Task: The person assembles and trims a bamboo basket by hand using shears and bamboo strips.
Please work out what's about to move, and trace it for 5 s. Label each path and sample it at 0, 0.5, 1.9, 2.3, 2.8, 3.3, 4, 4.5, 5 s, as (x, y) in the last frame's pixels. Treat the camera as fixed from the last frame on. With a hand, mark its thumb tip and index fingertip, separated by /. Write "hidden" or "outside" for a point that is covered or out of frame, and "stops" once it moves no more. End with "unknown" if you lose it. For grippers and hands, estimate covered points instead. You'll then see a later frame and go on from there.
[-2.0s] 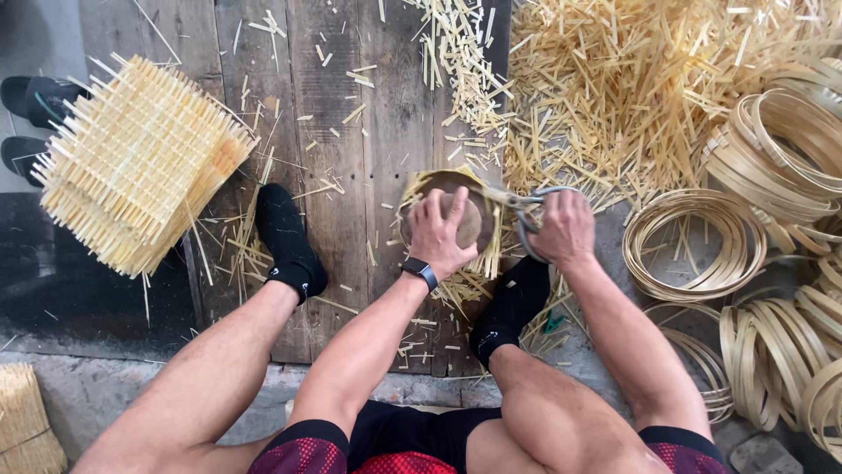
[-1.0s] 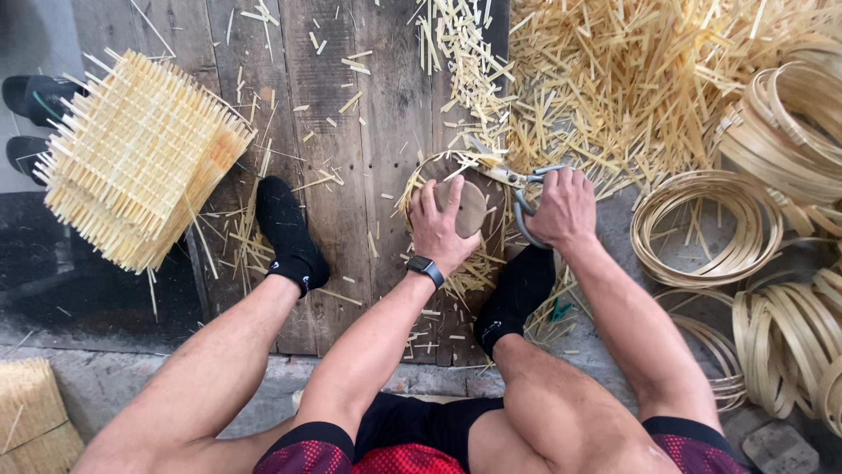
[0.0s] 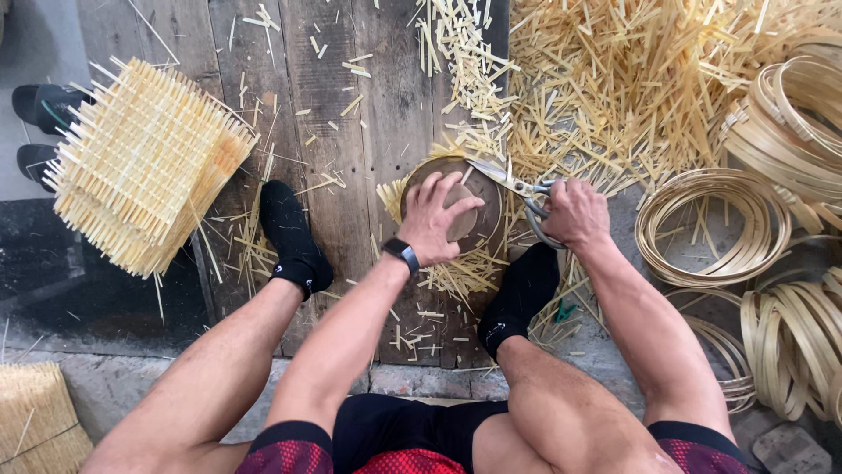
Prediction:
large metal shears: (522, 188) (530, 186) (555, 180) (541, 180) (592, 167) stops
round wooden mold: (454, 205) (453, 203) (456, 205) (452, 208) (463, 213) (463, 213) (462, 221) (463, 194) (482, 234)
round woven bamboo basket: (453, 208) (451, 206) (456, 208) (453, 211) (464, 211) (464, 215) (465, 222) (463, 196) (485, 201)
left hand: (453, 250)/(479, 207) (460, 238)/(468, 179) (464, 240)/(484, 184) (446, 249)/(491, 209) (457, 153)/(449, 145) (469, 164)/(462, 163) (420, 213)/(413, 211) (439, 232)/(444, 229) (468, 222)/(468, 190)
right hand: (552, 205)/(564, 193) (561, 196)/(573, 191) (568, 194)/(589, 199) (554, 193)/(577, 195) (550, 205)/(561, 200) (506, 198)/(511, 200) (506, 226)/(511, 222) (497, 225)/(492, 231) (485, 224)/(476, 221)

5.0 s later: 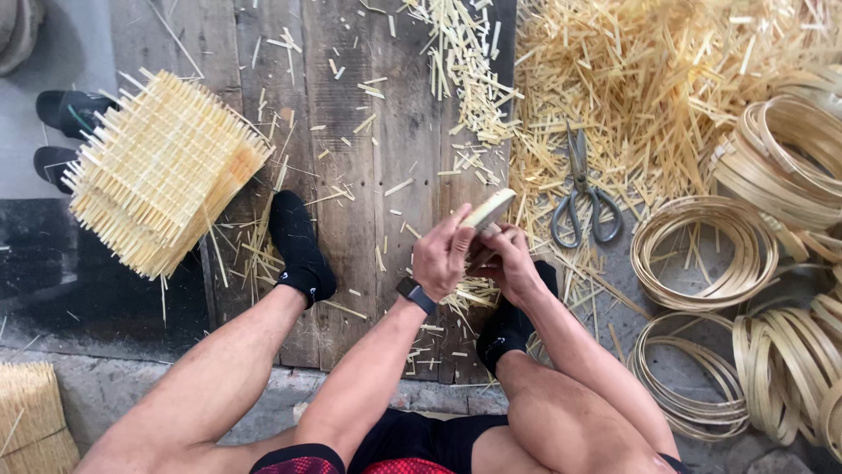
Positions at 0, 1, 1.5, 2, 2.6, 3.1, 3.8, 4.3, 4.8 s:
round wooden mold: (482, 240) (497, 234) (453, 218) (451, 216) (447, 248) hidden hidden hidden hidden
woven bamboo mat: (160, 159) (160, 159) (156, 161) (189, 141) (402, 178) (450, 220) (456, 214) (459, 225) (465, 234)
left hand: (469, 228)/(469, 199) (473, 223)/(472, 227) (220, 170)/(190, 145) (239, 184)/(230, 187) (397, 233)/(405, 217) (412, 221)/(402, 209) (448, 258)/(449, 262) (443, 266)/(446, 270) (476, 306)/(475, 307)
right hand: (484, 233)/(475, 231) (534, 239)/(508, 224) (492, 249)/(484, 258) (490, 251)/(481, 258) (543, 215)/(514, 213) (501, 224)/(507, 218) (502, 222)/(508, 215) (636, 265)/(669, 259) (693, 246)/(678, 222)

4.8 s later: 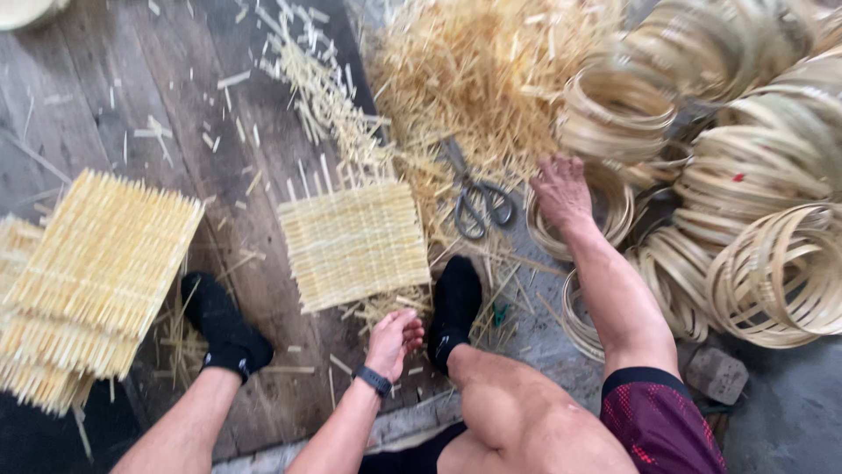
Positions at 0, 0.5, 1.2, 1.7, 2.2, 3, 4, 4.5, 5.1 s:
woven bamboo mat: (357, 244) (357, 244) (357, 244) (357, 244) (357, 244) (357, 244) (357, 244) (357, 244) (360, 213)
thin bamboo hoop: hidden (519, 306) (443, 327) (369, 250) (365, 250) (365, 235) (371, 231) (374, 238) (369, 220)
left hand: (410, 313)/(410, 314) (414, 235)/(432, 239) (325, 243)/(361, 295) (275, 232)/(295, 233) (295, 229)/(305, 248) (314, 240)/(309, 237) (330, 250)/(322, 246) (330, 254)/(325, 253) (350, 189)/(349, 175)
right hand: (552, 192)/(534, 178) (504, 249)/(490, 242) (375, 303)/(382, 288) (434, 182)/(419, 209) (410, 188)/(411, 215) (408, 217)/(413, 209) (407, 209)/(413, 202) (412, 217)/(414, 213) (360, 274)/(343, 239)

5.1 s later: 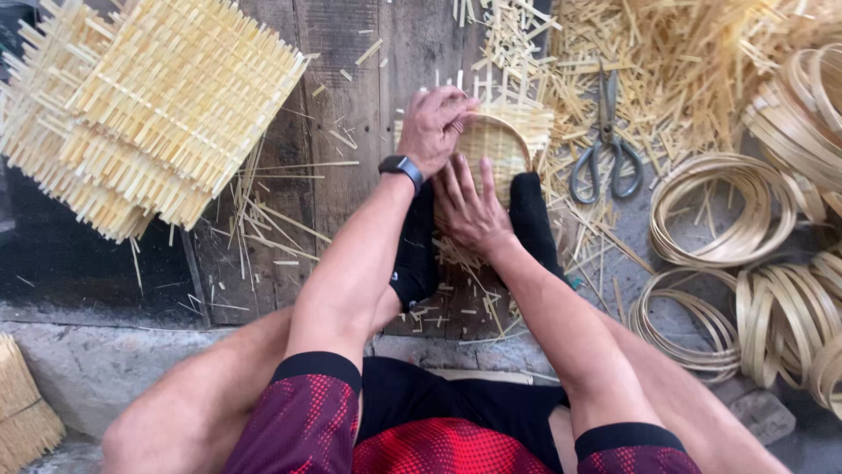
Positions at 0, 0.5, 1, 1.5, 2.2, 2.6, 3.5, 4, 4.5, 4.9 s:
large metal shears: (606, 136) (606, 136) (606, 136) (606, 136) (596, 212) (550, 182) (544, 176) stops
round wooden mold: hidden hidden hidden (463, 200) (475, 189) (473, 190) (475, 195) (478, 194) (474, 196) (481, 194)
woven bamboo mat: (480, 158) (476, 167) (477, 179) (470, 213) (480, 193) (479, 194) (479, 199) (482, 199) stops
left hand: (472, 119)/(478, 102) (473, 113)/(476, 112) (472, 117)/(472, 112) (466, 227)/(472, 234) (497, 220)/(505, 169) (504, 208)/(471, 155) (481, 230)/(514, 179) (494, 229)/(507, 161) (475, 236)/(521, 179) (507, 225)/(493, 154)
right hand: (437, 217)/(436, 173) (481, 120)/(484, 102) (520, 106)/(513, 110) (618, 225)/(621, 220) (577, 226)/(600, 217) (550, 203)/(580, 185) (555, 193)/(582, 177) (559, 192)/(585, 178) (563, 188)/(580, 171) (558, 197)/(586, 175)

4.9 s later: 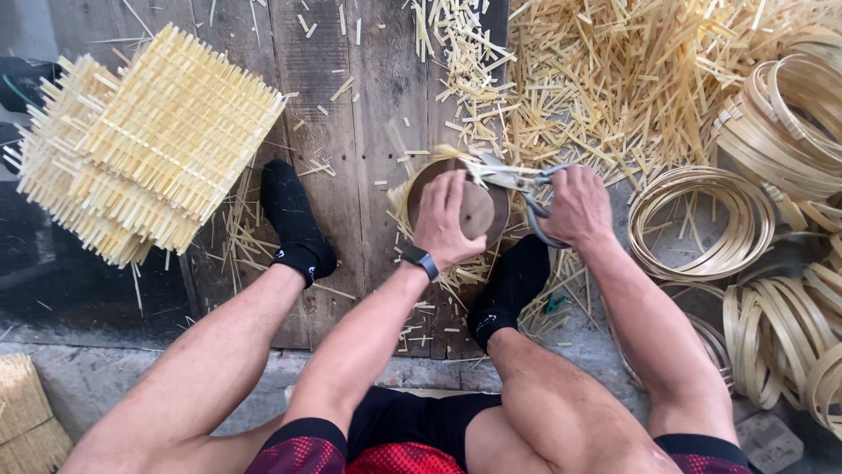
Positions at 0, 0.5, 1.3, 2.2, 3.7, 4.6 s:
large metal shears: (524, 182) (530, 179) (525, 183) (543, 182) (579, 173) (579, 173)
left hand: (482, 236)/(460, 168) (471, 237)/(466, 175) (449, 254)/(485, 200) (464, 240)/(481, 189) (426, 154)/(418, 148) (428, 229)/(431, 229)
right hand: (535, 206)/(562, 183) (536, 200)/(566, 178) (526, 201)/(557, 180) (551, 198)/(576, 201) (501, 206)/(513, 202) (486, 222)/(481, 222)

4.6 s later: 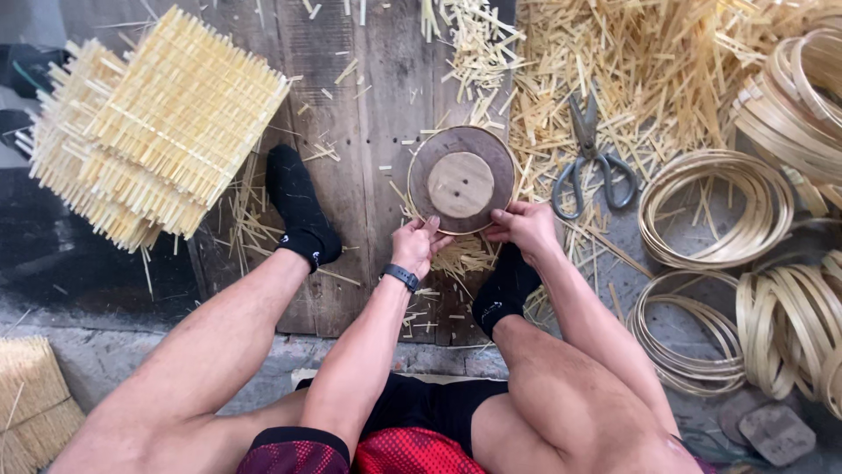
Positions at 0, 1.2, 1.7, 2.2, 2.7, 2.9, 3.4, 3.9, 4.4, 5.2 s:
round wooden mold: (460, 180) (524, 225) (514, 227) (464, 189) (456, 182) (455, 182) hidden hidden hidden hidden
woven bamboo mat: (460, 180) (448, 193) outside outside outside outside hidden hidden hidden hidden
woven bamboo mat: (188, 104) (188, 104) (188, 104) (188, 104) (222, 101) (215, 106) (468, 184) (451, 184) (452, 182) (466, 186)
left hand: (435, 218)/(438, 219) (418, 173)/(418, 167) (422, 114)/(441, 112) (343, 155)/(321, 127) (261, 161)/(218, 118) (240, 135)/(225, 109) (415, 252)/(440, 229) (406, 189)/(398, 179) (456, 232)/(435, 239) (446, 237)/(445, 238)
right hand: (494, 212)/(489, 212) (550, 227)/(520, 226) (540, 239)/(527, 214) (502, 217)/(499, 210) (503, 217)/(492, 220) (501, 219)/(491, 221) (518, 189)/(504, 186) (493, 208)/(499, 189) (498, 204)/(505, 188) (599, 201)/(615, 190)

